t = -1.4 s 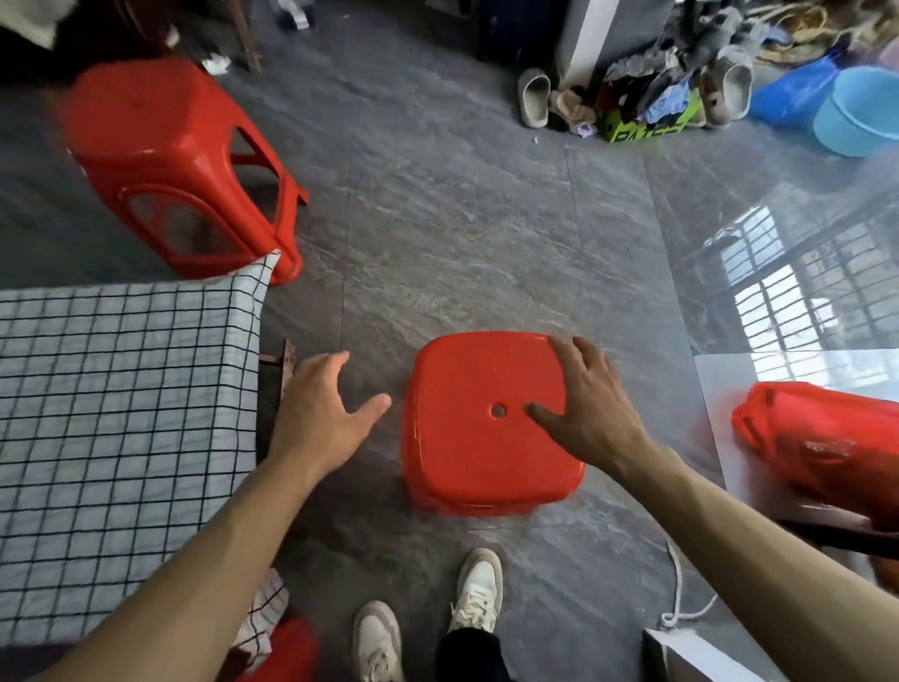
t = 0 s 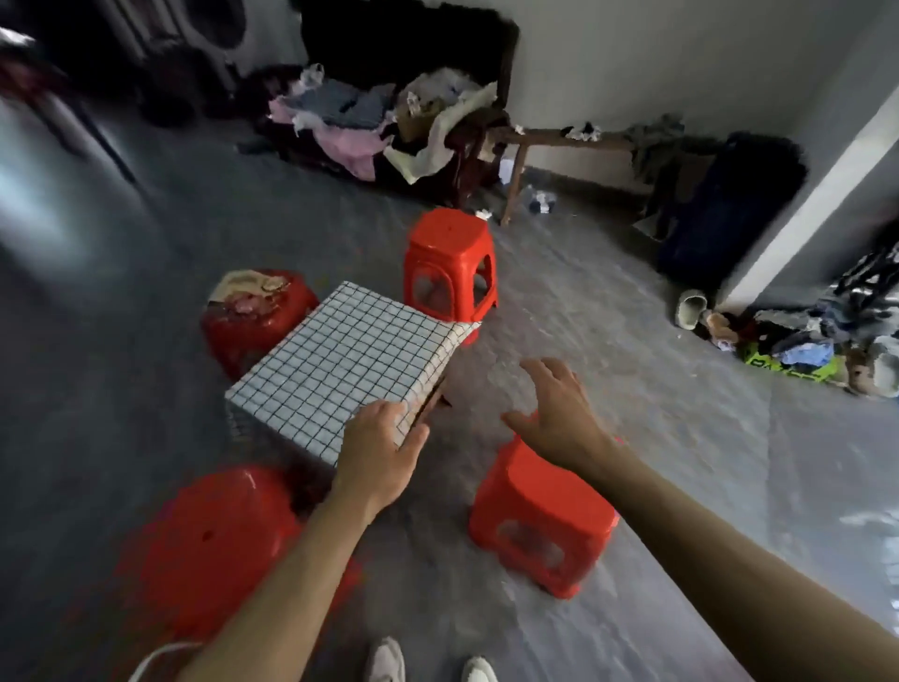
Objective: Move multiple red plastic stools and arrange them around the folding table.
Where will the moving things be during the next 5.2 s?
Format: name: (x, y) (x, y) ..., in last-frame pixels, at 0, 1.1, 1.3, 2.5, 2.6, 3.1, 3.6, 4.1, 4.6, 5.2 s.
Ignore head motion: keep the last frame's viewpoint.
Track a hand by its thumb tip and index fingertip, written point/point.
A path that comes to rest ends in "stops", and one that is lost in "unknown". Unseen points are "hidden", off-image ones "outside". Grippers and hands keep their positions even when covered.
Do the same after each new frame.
left hand: (428, 421)/(405, 407) outside outside outside outside outside (64, 391)/(101, 384) (149, 438)/(180, 439) (216, 495)/(247, 502) (215, 505)/(250, 512)
right hand: (503, 416)/(521, 363) outside outside outside outside (0, 346)/(54, 333) (28, 479)/(60, 514) (76, 490)/(81, 539) (165, 535)/(152, 592) (178, 532)/(159, 608)

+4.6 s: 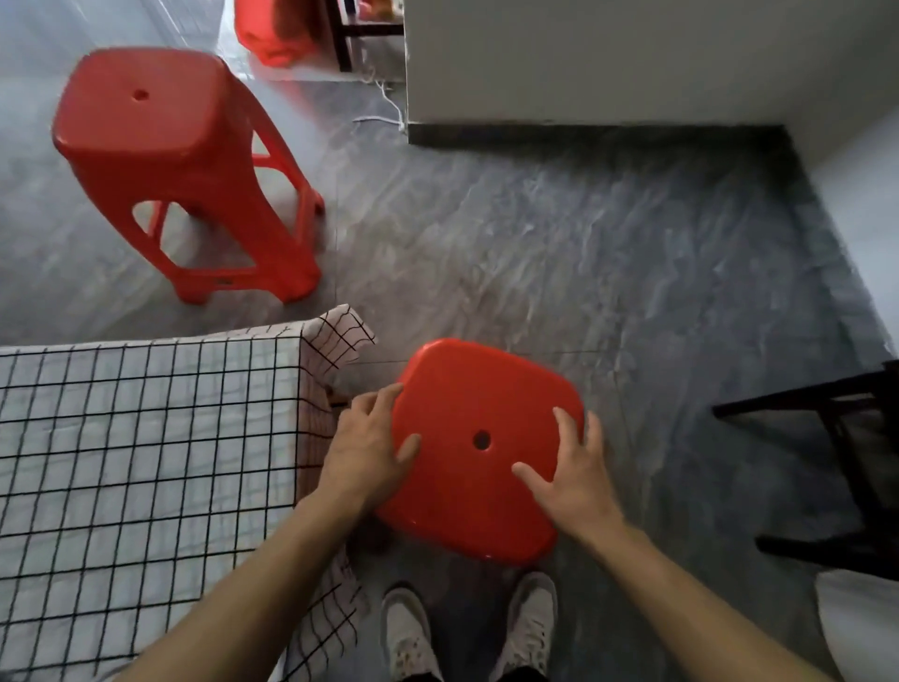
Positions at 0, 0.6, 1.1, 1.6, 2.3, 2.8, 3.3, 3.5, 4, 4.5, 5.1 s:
plain red plastic stool: (482, 446) (484, 448) (477, 448) (471, 479) (524, 475) (577, 469) (581, 484) (584, 484) (568, 524) stops
left hand: (419, 433)/(398, 378) (438, 467)/(412, 395) (436, 453)/(403, 386) (427, 500)/(384, 431) (494, 519)/(444, 451) (556, 520)/(514, 442) (556, 543)/(512, 463) (545, 540)/(507, 466) (460, 633)/(391, 516) unknown
right hand: (513, 467)/(563, 407) (500, 489)/(565, 409) (500, 498)/(566, 425) (501, 532)/(563, 444) (562, 512)/(602, 424) (618, 502)/(659, 421) (620, 516)/(659, 429) (625, 516)/(662, 436) (742, 588)/(766, 469) unknown

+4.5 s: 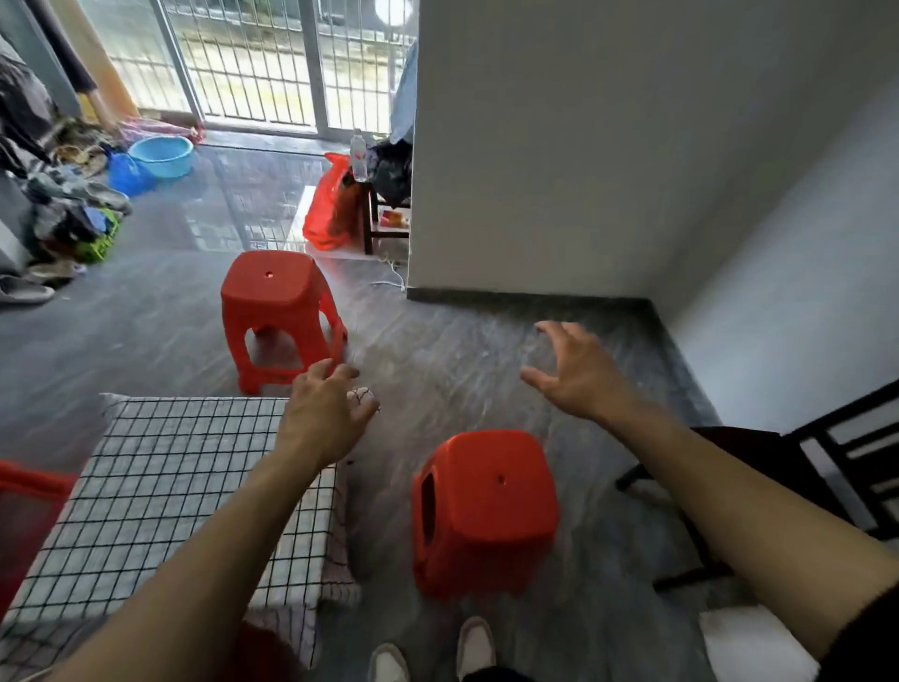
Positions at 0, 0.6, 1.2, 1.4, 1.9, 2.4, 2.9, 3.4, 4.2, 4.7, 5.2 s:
red stool with floral seat: (250, 658) (250, 658) (250, 658) (250, 658) (250, 658) (250, 658) (250, 658) (250, 658) (250, 658) (250, 658) outside
left hand: (375, 400)/(353, 372) (426, 492)/(386, 459) outside unknown
right hand: (521, 373)/(543, 328) (544, 435)/(552, 373) outside outside unknown

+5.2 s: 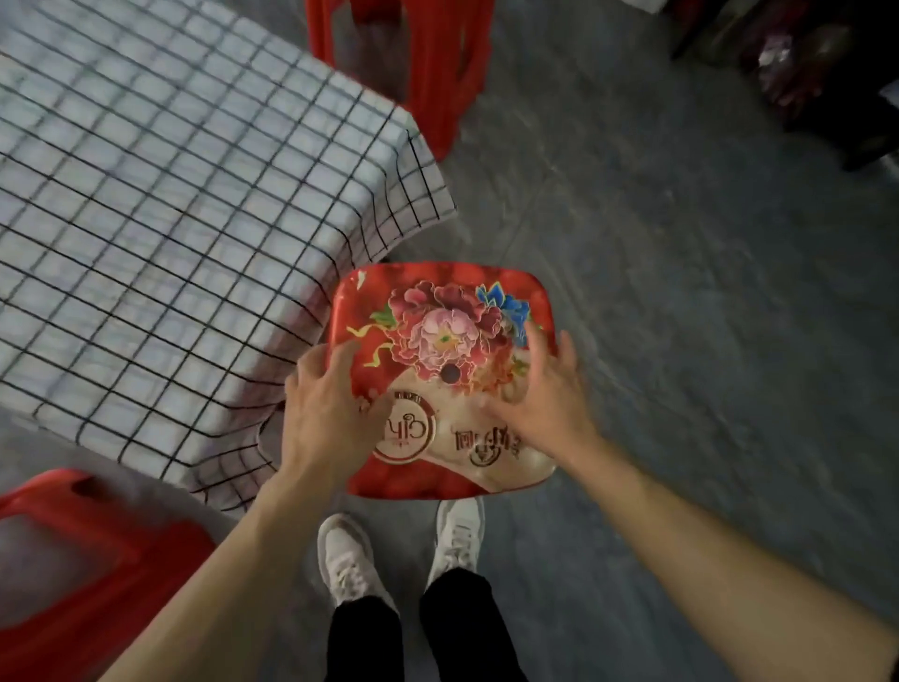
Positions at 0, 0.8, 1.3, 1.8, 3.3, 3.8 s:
red stool with floral seat: (447, 377) (471, 365) (474, 354) (467, 353) (561, 403) (563, 404)
left hand: (391, 394)/(356, 338) (414, 376)/(382, 298) (424, 370)/(371, 299) (434, 351)/(392, 275) (529, 416)/(528, 331) (546, 406)/(530, 334)
right hand: (467, 397)/(531, 316) (495, 403)/(561, 323) (506, 393)/(562, 314) (508, 405)/(570, 335) (623, 455)/(675, 390) (628, 460)/(680, 398)

